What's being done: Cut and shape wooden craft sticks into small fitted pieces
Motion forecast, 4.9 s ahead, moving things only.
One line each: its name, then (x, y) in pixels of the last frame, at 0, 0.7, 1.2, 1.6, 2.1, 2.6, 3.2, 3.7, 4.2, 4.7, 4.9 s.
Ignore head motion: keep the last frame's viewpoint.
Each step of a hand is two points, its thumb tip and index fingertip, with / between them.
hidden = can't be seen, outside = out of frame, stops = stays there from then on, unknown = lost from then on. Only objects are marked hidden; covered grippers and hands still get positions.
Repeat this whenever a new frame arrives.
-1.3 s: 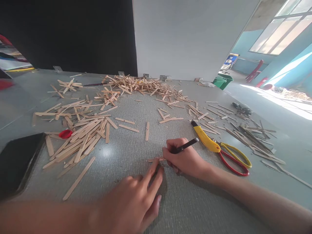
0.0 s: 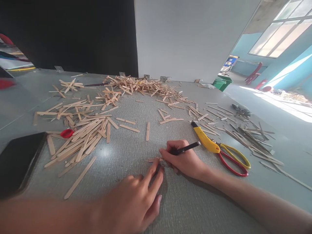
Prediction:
black pen: (185, 149) (184, 148) (185, 146) (172, 140) (143, 111) stops
yellow utility knife: (205, 138) (205, 138) (205, 138) (205, 138) (205, 140) (185, 142) (199, 153) (200, 148) (197, 160) stops
right hand: (159, 151)/(169, 160) (159, 152)/(170, 160) (159, 153)/(172, 161) (173, 140)/(170, 128) (202, 125)/(190, 124) (192, 127)/(187, 131) (172, 148)/(176, 154) (174, 141)/(178, 155) (167, 153)/(163, 160) (165, 154)/(162, 160) (165, 155)/(162, 160)

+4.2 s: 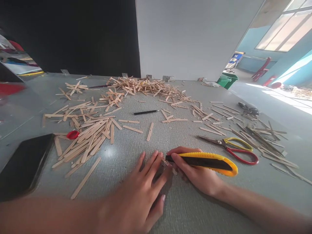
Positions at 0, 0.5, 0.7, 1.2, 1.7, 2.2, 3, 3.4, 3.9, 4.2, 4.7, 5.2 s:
yellow utility knife: (203, 162) (201, 162) (201, 162) (201, 163) (201, 163) (201, 163) (204, 177) (205, 174) (206, 174) (207, 175) (205, 173) (211, 165)
left hand: (159, 197)/(172, 169) (160, 197)/(172, 169) (160, 195)/(172, 168) (159, 196)/(172, 169) (160, 194)/(171, 168) (160, 196)/(172, 168) (161, 195)/(171, 167) (160, 194)/(171, 168) (159, 193)/(171, 167) (159, 192)/(172, 167) (163, 195)/(169, 175) (163, 199)/(172, 178)
right hand: (170, 154)/(167, 162) (169, 156)/(166, 161) (169, 156)/(166, 162) (169, 156)/(166, 162) (170, 155)/(166, 161) (169, 155)/(166, 162) (169, 162)/(163, 163) (170, 160)/(166, 166) (170, 158)/(170, 169) (171, 159)/(169, 168) (171, 157)/(168, 160) (175, 151)/(171, 154)

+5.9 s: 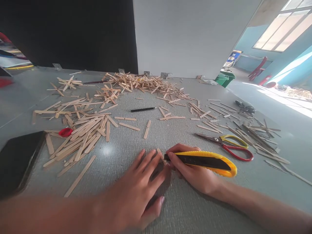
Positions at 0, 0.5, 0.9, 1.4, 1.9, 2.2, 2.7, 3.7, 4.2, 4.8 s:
yellow utility knife: (202, 161) (202, 162) (201, 162) (201, 164) (202, 172) (202, 173) (203, 179) (203, 171) (205, 175) (205, 168)
left hand: (157, 197)/(170, 168) (156, 194)/(169, 167) (157, 194)/(170, 167) (157, 197)/(170, 168) (157, 198)/(173, 176) (158, 198)/(172, 181) (158, 200)/(172, 179) (160, 212)/(178, 172) (167, 225)/(182, 171) (165, 228)/(184, 171)
right hand: (167, 154)/(167, 161) (167, 154)/(166, 161) (167, 154)/(166, 161) (166, 155)/(167, 164) (167, 157)/(167, 166) (167, 156)/(168, 167) (168, 159)/(170, 170) (168, 155)/(170, 166) (169, 159)/(174, 170) (171, 155)/(169, 161)

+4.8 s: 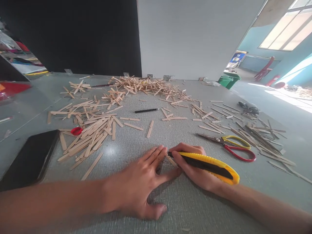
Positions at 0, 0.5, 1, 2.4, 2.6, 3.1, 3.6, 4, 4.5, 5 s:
yellow utility knife: (205, 165) (202, 162) (201, 162) (204, 167) (204, 168) (202, 163) (200, 161) (200, 168) (203, 168) (221, 190)
short notched wooden craft stick: (170, 160) (170, 159) (170, 159) (169, 160) (169, 160) (169, 159) (169, 159) (169, 160) (168, 160) (174, 148)
left hand: (166, 220)/(185, 168) (163, 216)/(185, 168) (163, 216)/(184, 168) (158, 218)/(182, 170) (160, 216)/(183, 169) (160, 218)/(182, 167) (160, 218)/(182, 168) (159, 218)/(181, 168) (163, 214)/(182, 168) (166, 167)/(164, 151)
right hand: (172, 152)/(170, 159) (170, 153)/(167, 157) (169, 152)/(167, 157) (171, 155)/(172, 164) (172, 157)/(170, 162) (171, 152)/(168, 158) (169, 152)/(167, 157) (169, 154)/(170, 163) (171, 155)/(175, 166) (185, 164)/(176, 163)

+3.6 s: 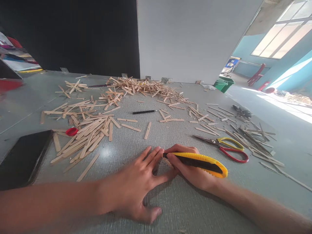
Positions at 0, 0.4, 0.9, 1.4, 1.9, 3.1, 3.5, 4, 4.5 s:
yellow utility knife: (196, 162) (197, 169) (199, 169) (217, 190) (210, 202) (188, 150) (185, 160) stops
short notched wooden craft stick: (166, 161) (166, 162) (166, 162) (171, 150) (163, 166) (158, 150) (158, 155) (159, 160) (157, 161)
left hand: (157, 220)/(179, 169) (156, 220)/(178, 170) (160, 216)/(179, 169) (163, 168)/(162, 153) (173, 177)/(168, 183) (159, 152)/(153, 160) (159, 154)/(153, 164) (157, 158)/(147, 168) (156, 160)/(147, 169)
right hand: (167, 154)/(164, 159) (166, 155)/(167, 164) (168, 156)/(172, 168) (182, 165)/(173, 165) (170, 195)/(164, 183) (184, 153)/(168, 145) (180, 160)/(173, 154) (178, 162)/(179, 165) (179, 158)/(179, 163)

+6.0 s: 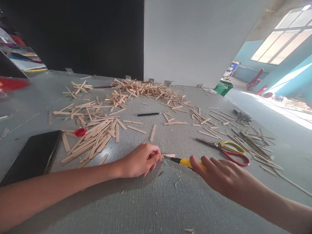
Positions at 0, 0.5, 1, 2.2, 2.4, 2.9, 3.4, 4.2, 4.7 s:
yellow utility knife: (194, 164) (193, 160) (194, 167) (179, 167) (179, 167) (181, 167) (187, 159) (192, 156) (188, 158)
short notched wooden craft stick: (164, 155) (163, 155) (163, 154) (157, 143) (158, 143) (160, 144) (161, 146) (163, 149) (163, 151)
left hand: (164, 157)/(159, 166) (163, 157)/(158, 166) (165, 158)/(158, 166) (163, 151)/(164, 137) (163, 152)/(165, 137) (165, 155)/(167, 140) (170, 151)/(165, 150) (171, 152)/(164, 151) (174, 155)/(164, 155)
right hand: (206, 165)/(192, 160) (201, 158)/(192, 155) (206, 169)/(193, 162) (181, 177)/(178, 179) (183, 175)/(180, 178) (182, 177)/(180, 181) (190, 165)/(200, 177) (194, 159)/(203, 170) (190, 161)/(201, 169)

